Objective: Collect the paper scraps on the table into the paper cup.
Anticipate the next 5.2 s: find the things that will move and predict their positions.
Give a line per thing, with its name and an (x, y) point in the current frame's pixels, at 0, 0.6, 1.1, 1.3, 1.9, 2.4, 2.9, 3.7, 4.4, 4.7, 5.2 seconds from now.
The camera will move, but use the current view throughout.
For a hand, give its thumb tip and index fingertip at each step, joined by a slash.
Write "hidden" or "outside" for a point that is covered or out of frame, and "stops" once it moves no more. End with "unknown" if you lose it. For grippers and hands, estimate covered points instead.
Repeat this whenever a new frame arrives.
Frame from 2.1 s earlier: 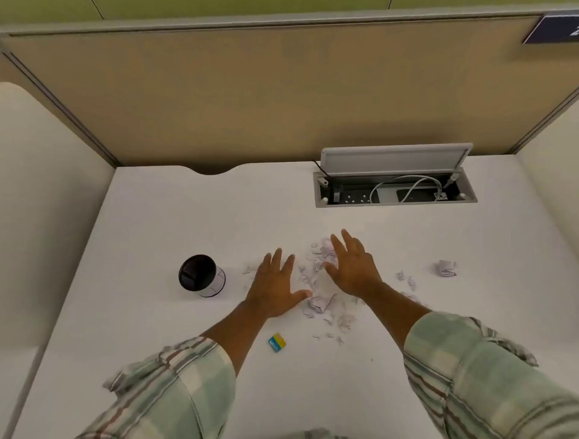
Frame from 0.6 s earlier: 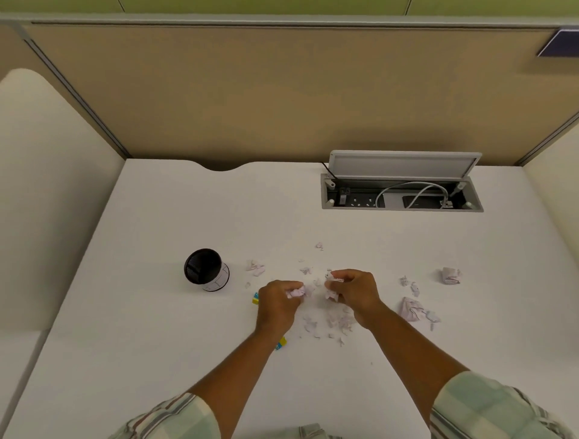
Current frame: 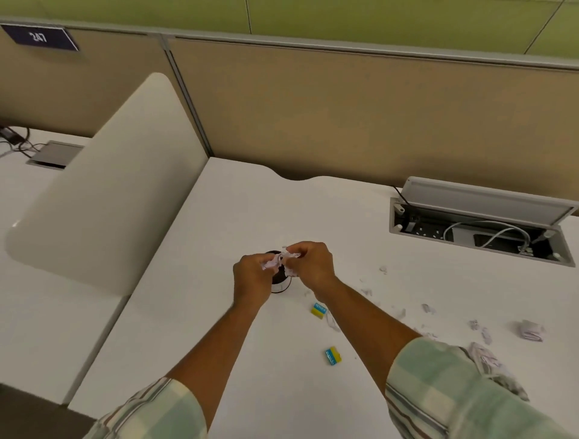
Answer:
bunch of torn white paper scraps: (282, 260) (271, 261) (273, 270) (275, 269) (275, 269) (275, 269) (275, 269) (275, 269) (275, 269) (275, 269) hidden
bunch of crumpled white paper pieces: (485, 358) (485, 358) (485, 358) (485, 358) (485, 358) (485, 358) (482, 357) (433, 360) (388, 322) (297, 272) (262, 269)
left hand: (277, 264)/(279, 263) (259, 264)/(268, 261) (250, 265)/(254, 253) (247, 266)/(254, 257) (339, 311)/(336, 293) (415, 338)/(403, 301) (424, 369)/(417, 321) (416, 362)/(412, 350) (339, 320)/(348, 320) (281, 281)/(284, 281) (254, 271)/(257, 273)
right hand: (282, 260)/(284, 255) (269, 262)/(266, 256) (276, 263)/(276, 248) (286, 261)/(285, 252) (394, 320)/(396, 308) (527, 327)/(544, 317) (486, 341)/(505, 328) (455, 374)/(446, 363) (382, 322)/(385, 319) (298, 275)/(304, 269) (272, 268)/(274, 264)

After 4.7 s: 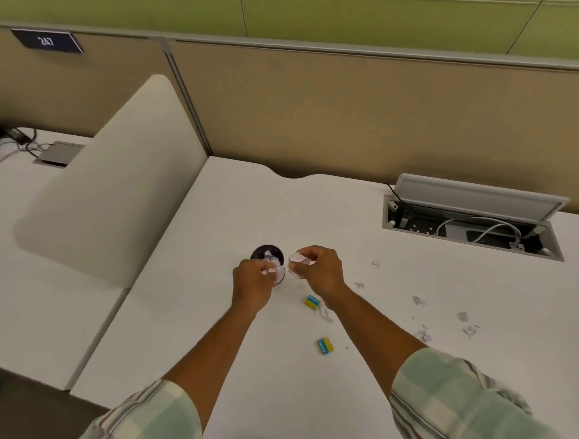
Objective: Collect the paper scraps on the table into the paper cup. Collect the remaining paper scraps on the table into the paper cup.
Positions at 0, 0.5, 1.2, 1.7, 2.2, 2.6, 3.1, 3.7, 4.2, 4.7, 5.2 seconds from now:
bunch of crumpled white paper pieces: (289, 263) (256, 261) (271, 260) (280, 259) (272, 258) stops
bunch of small white paper shreds: hidden hidden hidden hidden (359, 339) (359, 339) (359, 339) (359, 339) (383, 329) (388, 332) (372, 345)
left hand: (273, 271)/(276, 272) (248, 263)/(251, 265) (274, 263)/(270, 259) (270, 260)/(276, 253) (239, 259)/(240, 252) (263, 300)/(243, 278) (267, 288)/(250, 262) (331, 331)/(298, 311) (382, 323)/(342, 306) (366, 288)/(342, 268) (373, 311)/(363, 284)
right hand: (290, 265)/(295, 260) (266, 261)/(268, 257) (319, 269)/(315, 264) (341, 285)/(333, 283) (331, 286)/(318, 269) (316, 290)/(292, 274) (340, 299)/(319, 276) (405, 336)/(377, 305) (422, 354)/(397, 318) (387, 283)/(381, 260) (375, 307)/(369, 283)

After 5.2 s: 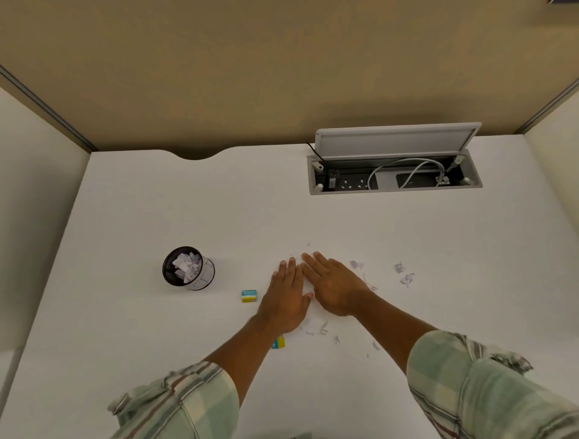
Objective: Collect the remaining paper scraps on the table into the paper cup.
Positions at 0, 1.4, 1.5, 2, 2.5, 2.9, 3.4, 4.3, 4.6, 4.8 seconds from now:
bunch of small white paper shreds: (317, 324) (337, 317) (337, 325) (343, 323) (335, 323) (326, 320) (326, 324) (172, 276) (168, 276) (172, 272)
left hand: (311, 291)/(298, 264) (340, 320)/(333, 288) (339, 332)/(333, 299) (318, 348)/(299, 301) (336, 342)/(317, 309) (325, 320)/(320, 317) (317, 325)/(317, 327) (161, 291)/(160, 290) (148, 288)/(149, 287) (147, 281)/(147, 279)
right hand: (312, 285)/(303, 261) (343, 317)/(342, 287) (342, 329)/(340, 298) (379, 331)/(414, 308) (333, 337)/(353, 301) (337, 320)/(334, 320) (338, 330)/(337, 328) (186, 263)/(182, 261) (179, 262)/(178, 267) (188, 255)/(182, 259)

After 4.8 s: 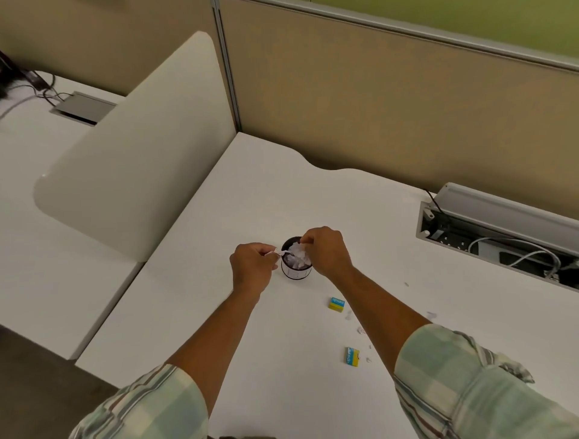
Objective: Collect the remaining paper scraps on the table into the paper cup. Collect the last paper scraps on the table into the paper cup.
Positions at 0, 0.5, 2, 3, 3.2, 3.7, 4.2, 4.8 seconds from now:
bunch of tiny white paper bits: hidden (374, 353) (374, 353) (374, 353) (374, 353) (388, 368) (399, 378) (414, 383)
left hand: (276, 254)/(277, 252) (291, 247)/(297, 244) (305, 263)/(311, 271) (372, 336)/(361, 309) (378, 343)/(362, 312) (398, 372)/(385, 335) (404, 412)/(399, 368) (396, 407)/(381, 356)
right hand: (312, 246)/(303, 247) (347, 253)/(343, 252) (516, 424)/(512, 410) (427, 333)/(422, 319) (417, 300)/(413, 280) (431, 329)/(428, 303) (427, 406)/(422, 367) (482, 384)/(497, 362)

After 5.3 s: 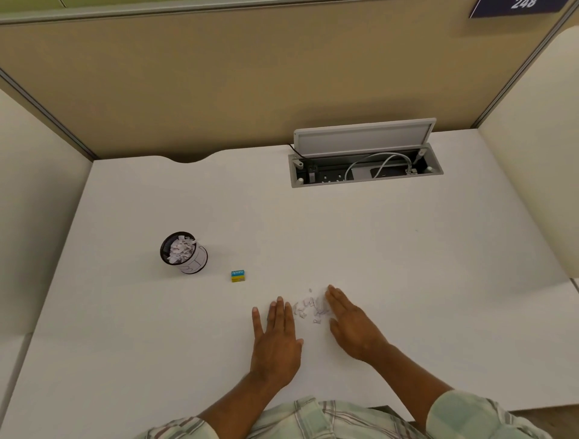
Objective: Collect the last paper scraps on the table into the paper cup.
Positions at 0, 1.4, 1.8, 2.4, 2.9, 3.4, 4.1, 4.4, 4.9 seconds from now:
bunch of tiny white paper bits: (312, 307) (289, 313) (305, 307) (302, 305) (292, 310) (216, 269) (171, 248) (175, 248) (179, 249)
left hand: (299, 337)/(283, 303) (283, 321)/(273, 306) (301, 313)/(290, 299) (298, 305)/(300, 306) (275, 314)/(279, 322) (195, 275)/(197, 275) (155, 257)/(163, 255) (158, 255)/(162, 255) (188, 286)/(187, 281)
right hand: (334, 315)/(334, 289) (304, 301)/(306, 293) (309, 321)/(316, 297) (311, 305)/(308, 310) (310, 315)/(310, 311) (233, 263)/(234, 260) (180, 240)/(176, 243) (180, 235)/(175, 238) (220, 240)/(219, 241)

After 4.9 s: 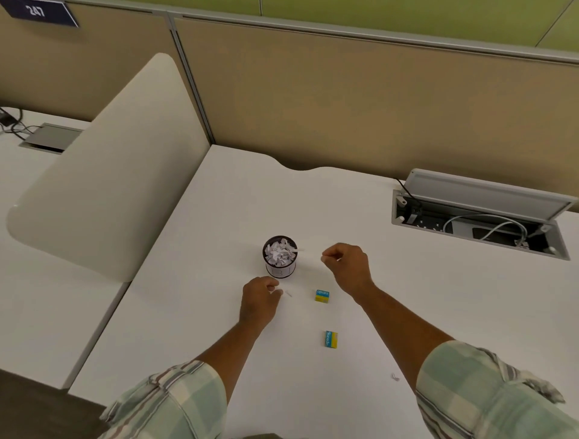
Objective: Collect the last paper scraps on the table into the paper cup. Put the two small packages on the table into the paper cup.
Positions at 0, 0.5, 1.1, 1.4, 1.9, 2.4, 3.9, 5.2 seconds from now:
tiny white paper scrap: (394, 377) (394, 377) (394, 377) (394, 377) (395, 378) (404, 369) (302, 292) (278, 256)
left hand: (278, 291)/(277, 285) (290, 297)/(288, 294) (324, 313)/(327, 315) (381, 356)/(382, 355) (397, 382)/(394, 383) (393, 375)/(396, 383) (301, 289)/(300, 289) (275, 257)/(277, 257)
right hand: (325, 258)/(324, 259) (391, 323)/(390, 322) (430, 365)/(427, 364) (427, 390)/(431, 388) (427, 390)/(426, 393) (431, 381)/(435, 384) (348, 286)/(345, 289) (300, 246)/(299, 247)

